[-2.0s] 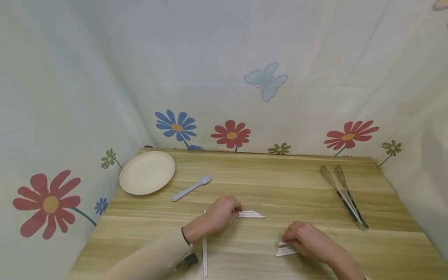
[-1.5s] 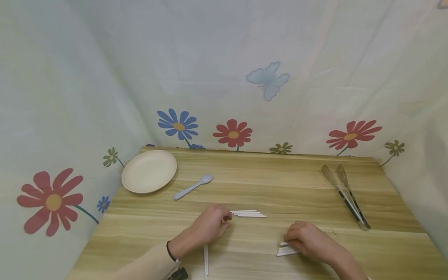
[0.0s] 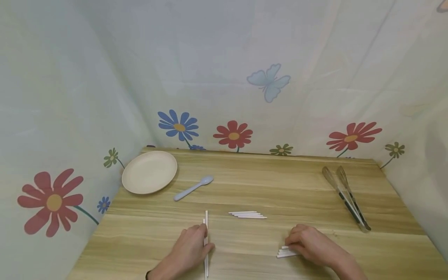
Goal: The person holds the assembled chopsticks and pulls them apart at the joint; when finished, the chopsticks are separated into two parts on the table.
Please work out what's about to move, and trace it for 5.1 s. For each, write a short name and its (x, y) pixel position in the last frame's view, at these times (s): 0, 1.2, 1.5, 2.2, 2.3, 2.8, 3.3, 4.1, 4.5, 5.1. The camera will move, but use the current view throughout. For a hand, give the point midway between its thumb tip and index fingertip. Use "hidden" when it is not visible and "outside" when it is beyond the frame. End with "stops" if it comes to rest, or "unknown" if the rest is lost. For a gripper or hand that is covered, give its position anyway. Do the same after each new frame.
white chopstick half: (206, 222) (211, 221) (211, 222) (208, 221) (207, 221) (209, 219) (216, 215) (233, 208) (240, 207) (247, 208)
white chopstick half: (207, 250) (205, 246) (205, 246) (201, 245) (201, 245) (201, 244) (203, 236) (212, 224) (217, 216) (226, 209)
left hand: (207, 240) (201, 238) (201, 239) (197, 241) (197, 240) (199, 238) (204, 229) (215, 218) (221, 211) (229, 207)
right hand: (280, 244) (280, 244) (280, 244) (280, 245) (280, 245) (280, 244) (276, 237) (269, 222) (263, 216) (256, 210)

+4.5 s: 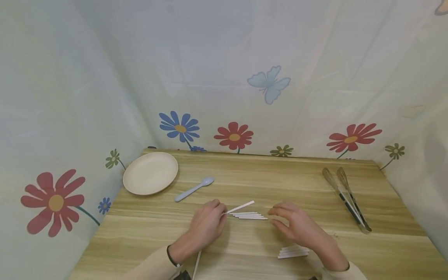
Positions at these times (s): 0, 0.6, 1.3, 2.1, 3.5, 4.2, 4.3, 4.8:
white chopstick half: (241, 207) (248, 209) (254, 211) (285, 204) (283, 214) (286, 217) (286, 217) (288, 223)
white chopstick half: (218, 216) (227, 210) (235, 211) (212, 199) (230, 200) (236, 203) stops
left hand: (222, 212) (230, 208) (237, 209) (215, 198) (228, 198) (233, 201) (234, 201) (237, 203)
right hand: (264, 217) (256, 211) (250, 211) (279, 203) (277, 213) (279, 216) (279, 217) (281, 221)

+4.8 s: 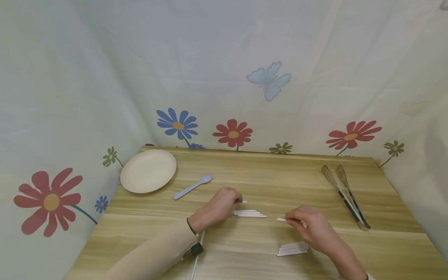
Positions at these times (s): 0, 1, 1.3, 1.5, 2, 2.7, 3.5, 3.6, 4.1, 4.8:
white chopstick half: (287, 221) (287, 228) (287, 229) (288, 229) (288, 231) (289, 235) (289, 237) stops
left hand: (236, 201) (238, 205) (238, 205) (239, 206) (239, 207) (239, 207) (234, 203) (231, 203) (217, 210) (202, 224)
right hand: (280, 219) (280, 226) (280, 227) (281, 228) (282, 230) (282, 233) (283, 235) stops

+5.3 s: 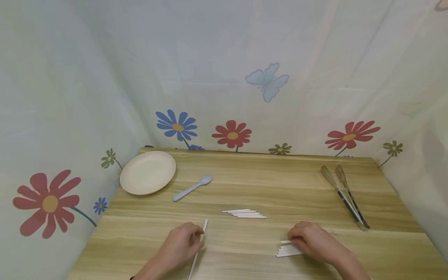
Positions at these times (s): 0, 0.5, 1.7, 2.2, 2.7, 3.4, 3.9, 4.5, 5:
white chopstick half: (203, 233) (203, 233) (205, 232) (205, 232) (212, 227) (227, 221) (238, 218) (244, 216) (251, 215)
white chopstick half: (193, 266) (193, 266) (194, 257) (193, 255) (195, 244) (206, 230) (217, 225) (224, 221) (231, 217)
left hand: (200, 236) (199, 245) (196, 249) (195, 247) (198, 236) (210, 225) (219, 221) (226, 218) (232, 215)
right hand: (284, 239) (284, 240) (284, 242) (283, 240) (278, 230) (269, 219) (258, 214) (250, 215) (246, 216)

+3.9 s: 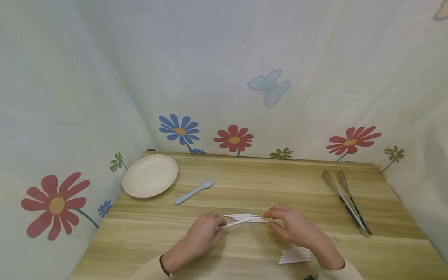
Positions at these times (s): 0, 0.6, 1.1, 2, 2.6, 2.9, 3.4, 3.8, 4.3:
white chopstick half: (239, 222) (246, 220) (252, 219) (284, 212) (282, 219) (283, 222) (285, 231) (286, 235) hidden
white chopstick half: (218, 229) (225, 225) (233, 221) (208, 209) (225, 209) (228, 209) (232, 207) (233, 208) hidden
left hand: (220, 225) (227, 222) (233, 219) (212, 207) (227, 207) (230, 207) stops
right hand: (260, 219) (252, 220) (247, 220) (277, 210) (276, 216) (277, 220) (279, 228) (281, 233) unknown

